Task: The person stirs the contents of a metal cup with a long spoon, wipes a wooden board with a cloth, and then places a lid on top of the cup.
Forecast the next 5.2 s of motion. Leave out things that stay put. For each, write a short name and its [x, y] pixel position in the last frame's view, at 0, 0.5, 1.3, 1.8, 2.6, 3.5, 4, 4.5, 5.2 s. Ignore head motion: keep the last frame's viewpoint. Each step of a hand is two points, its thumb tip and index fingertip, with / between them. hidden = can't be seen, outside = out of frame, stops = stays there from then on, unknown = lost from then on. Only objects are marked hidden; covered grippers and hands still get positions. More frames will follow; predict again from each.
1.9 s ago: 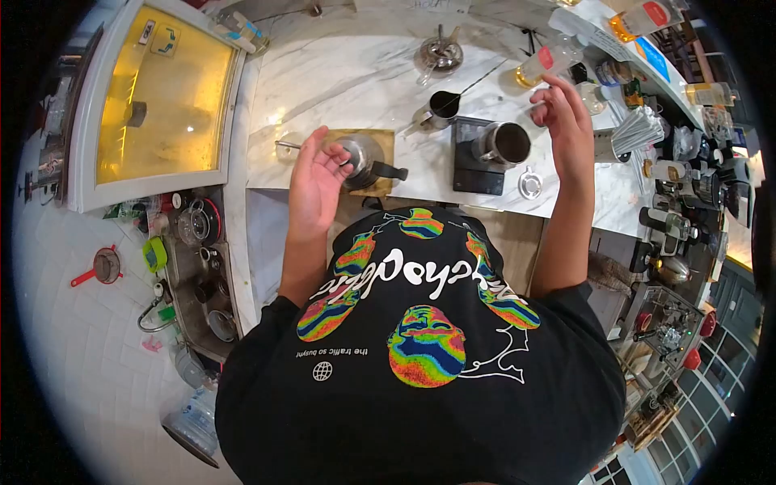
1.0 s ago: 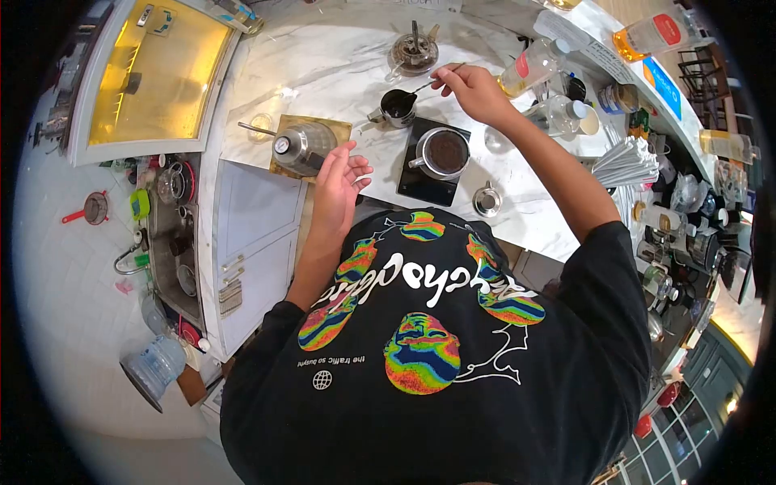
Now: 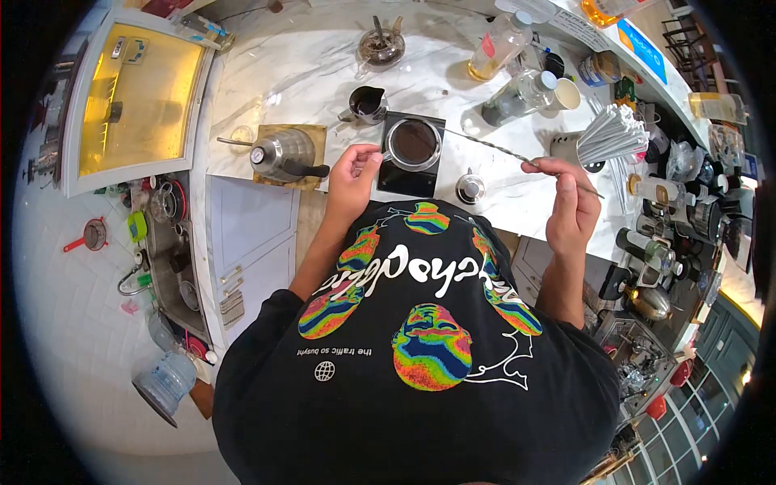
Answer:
right hand: [565, 169]/[539, 160] [544, 173]/[521, 168] [532, 168]/[511, 166] [535, 170]/[513, 167] [538, 168]/[517, 165] [539, 165]/[518, 163] stops

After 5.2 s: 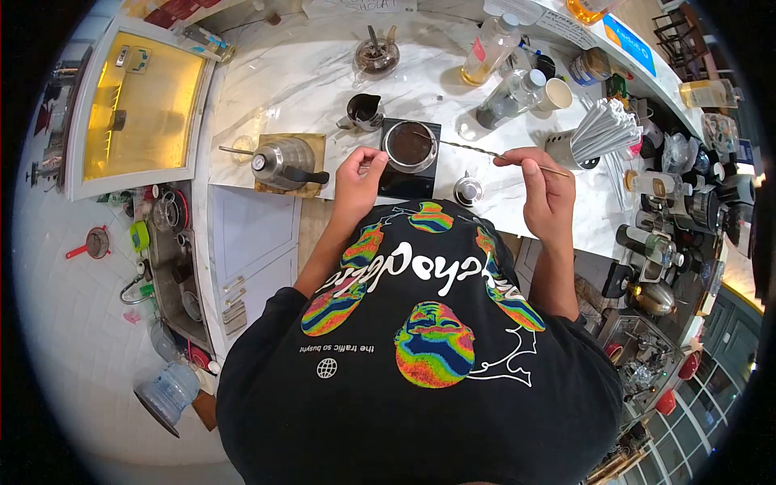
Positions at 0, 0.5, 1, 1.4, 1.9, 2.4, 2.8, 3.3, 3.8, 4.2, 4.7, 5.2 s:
long twisted metal bar spoon: [487, 152] [490, 151] [487, 149] [477, 150] [479, 156] [489, 163] [490, 155] [490, 154] [486, 160] [489, 154] [477, 155] [472, 153]
right hand: [524, 156]/[505, 154] [525, 156]/[506, 155] [521, 155]/[502, 154] [507, 155]/[491, 154] [509, 161]/[494, 161] [523, 172]/[508, 170] [523, 164]/[509, 163] [518, 163]/[507, 162] [512, 167]/[502, 166] [516, 163]/[506, 162] [503, 161]/[493, 162] [498, 161]/[487, 159]

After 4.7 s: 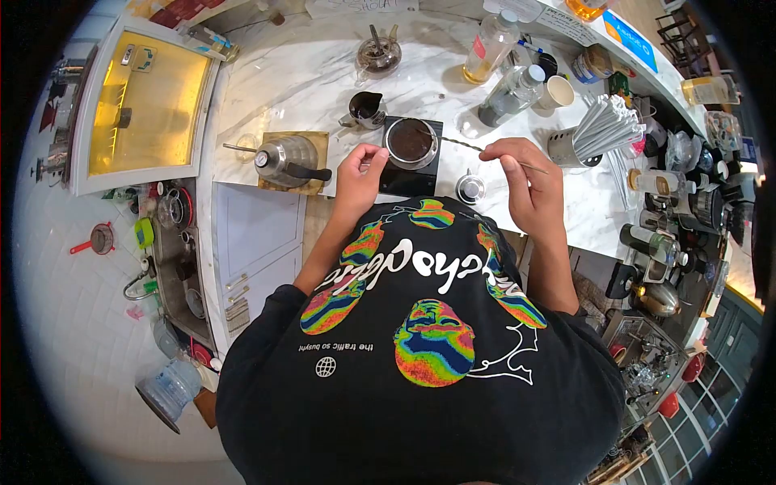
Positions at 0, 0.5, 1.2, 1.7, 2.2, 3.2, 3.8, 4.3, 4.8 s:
long twisted metal bar spoon: [475, 148] [470, 147] [473, 152] [463, 157] [441, 155] [430, 159] [437, 158] [432, 166] [434, 180]
right hand: [501, 154]/[491, 155] [496, 154]/[485, 152] [497, 158]/[489, 156] [483, 164]/[478, 159] [460, 165]/[456, 157] [449, 167]/[444, 166] [456, 166]/[452, 163] [454, 176]/[447, 174] [454, 192]/[447, 191]

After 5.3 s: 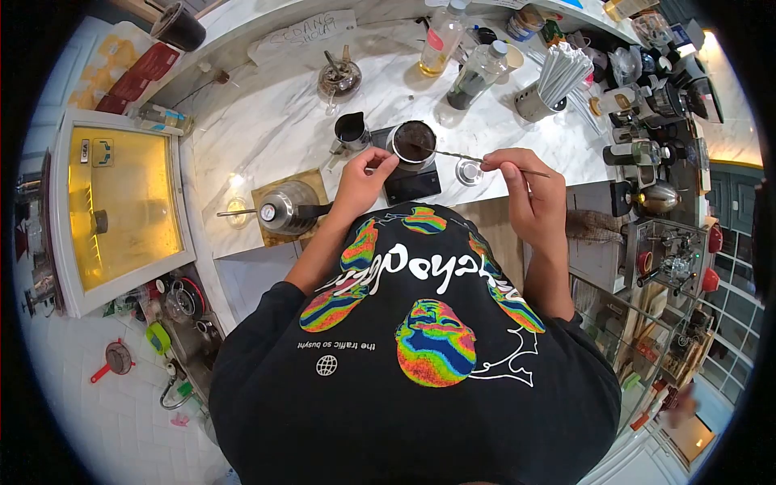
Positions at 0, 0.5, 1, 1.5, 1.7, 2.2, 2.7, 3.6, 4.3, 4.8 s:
long twisted metal bar spoon: [477, 159] [483, 144] [476, 152] [478, 155] [482, 155] [486, 153] [486, 153] [484, 150] [470, 145] [475, 144]
left hand: [395, 157]/[392, 159] [394, 157]/[391, 159] [394, 157]/[391, 158] [393, 157]/[392, 156] [393, 156]/[391, 157] [393, 156]/[391, 158] [393, 156]/[391, 157] [393, 156]/[391, 156] [391, 158]/[389, 155] [417, 178]/[380, 141]
right hand: [500, 161]/[493, 161] [509, 148]/[499, 145] [499, 158]/[491, 156] [499, 161]/[493, 159] [506, 160]/[498, 158] [507, 157]/[499, 157] [507, 157]/[500, 156] [504, 153]/[497, 152] [488, 151]/[481, 147] [490, 150]/[482, 146]

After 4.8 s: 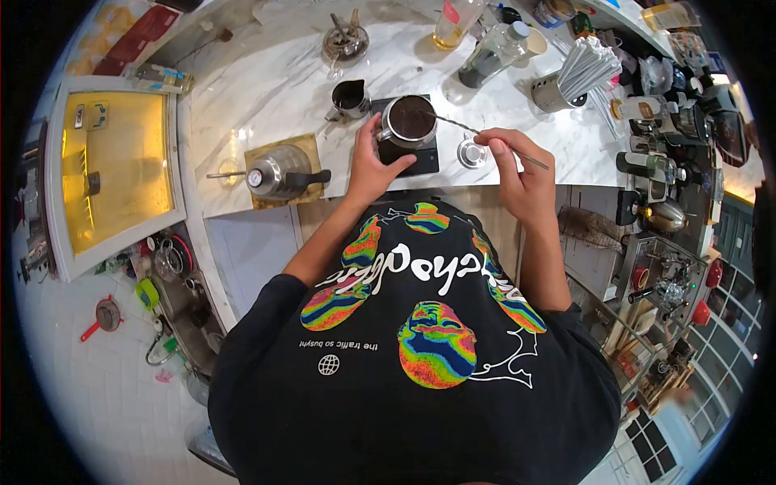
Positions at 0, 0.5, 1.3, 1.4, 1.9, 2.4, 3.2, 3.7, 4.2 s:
long twisted metal bar spoon: [475, 131] [477, 120] [476, 97] [476, 92] [482, 87] [477, 89] [488, 92] [481, 95] [478, 96]
left hand: [413, 155]/[377, 113] [397, 164]/[354, 130] [374, 135]/[367, 128] [374, 136]/[368, 129] [375, 132]/[376, 127] [373, 128]/[374, 123] stops
right hand: [491, 139]/[483, 133] [485, 126]/[484, 120] [486, 100]/[485, 98] [485, 94]/[484, 92] [491, 89]/[491, 87] [488, 92]/[488, 88] [495, 92]/[495, 91] [492, 94]/[492, 94] [488, 95]/[485, 95]

